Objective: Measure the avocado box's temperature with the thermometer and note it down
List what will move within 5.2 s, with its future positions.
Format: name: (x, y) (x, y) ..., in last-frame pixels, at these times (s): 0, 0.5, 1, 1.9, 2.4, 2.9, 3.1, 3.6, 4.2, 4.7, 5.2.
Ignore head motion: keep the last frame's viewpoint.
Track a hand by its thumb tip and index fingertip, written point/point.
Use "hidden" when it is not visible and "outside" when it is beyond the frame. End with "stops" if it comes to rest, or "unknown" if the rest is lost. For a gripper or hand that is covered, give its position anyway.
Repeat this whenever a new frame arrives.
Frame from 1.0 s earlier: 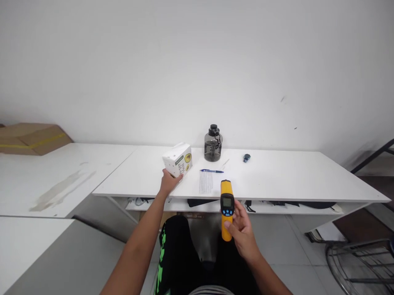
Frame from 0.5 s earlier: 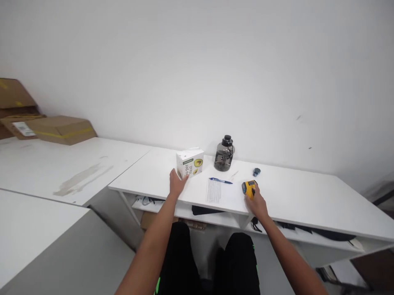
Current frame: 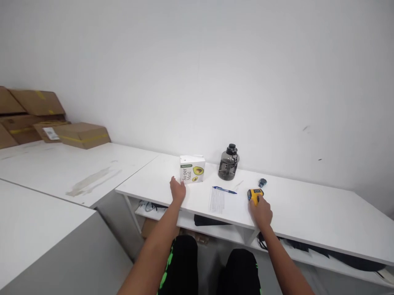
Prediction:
yellow infrared thermometer: (255, 197) (253, 190) (252, 187) (246, 183) stops
blue pen: (225, 190) (225, 190) (225, 190) (225, 190) (224, 187) (240, 203) (238, 198) stops
left hand: (181, 180)/(174, 175) (186, 178)/(176, 177) (190, 179)/(175, 178) (194, 177)/(177, 173) stops
right hand: (253, 199)/(259, 194) (249, 195)/(255, 190) (244, 192)/(253, 186) (245, 184)/(247, 179) (228, 188)/(227, 188) (231, 195)/(226, 203) (229, 195)/(229, 204) (227, 198)/(229, 207) stops

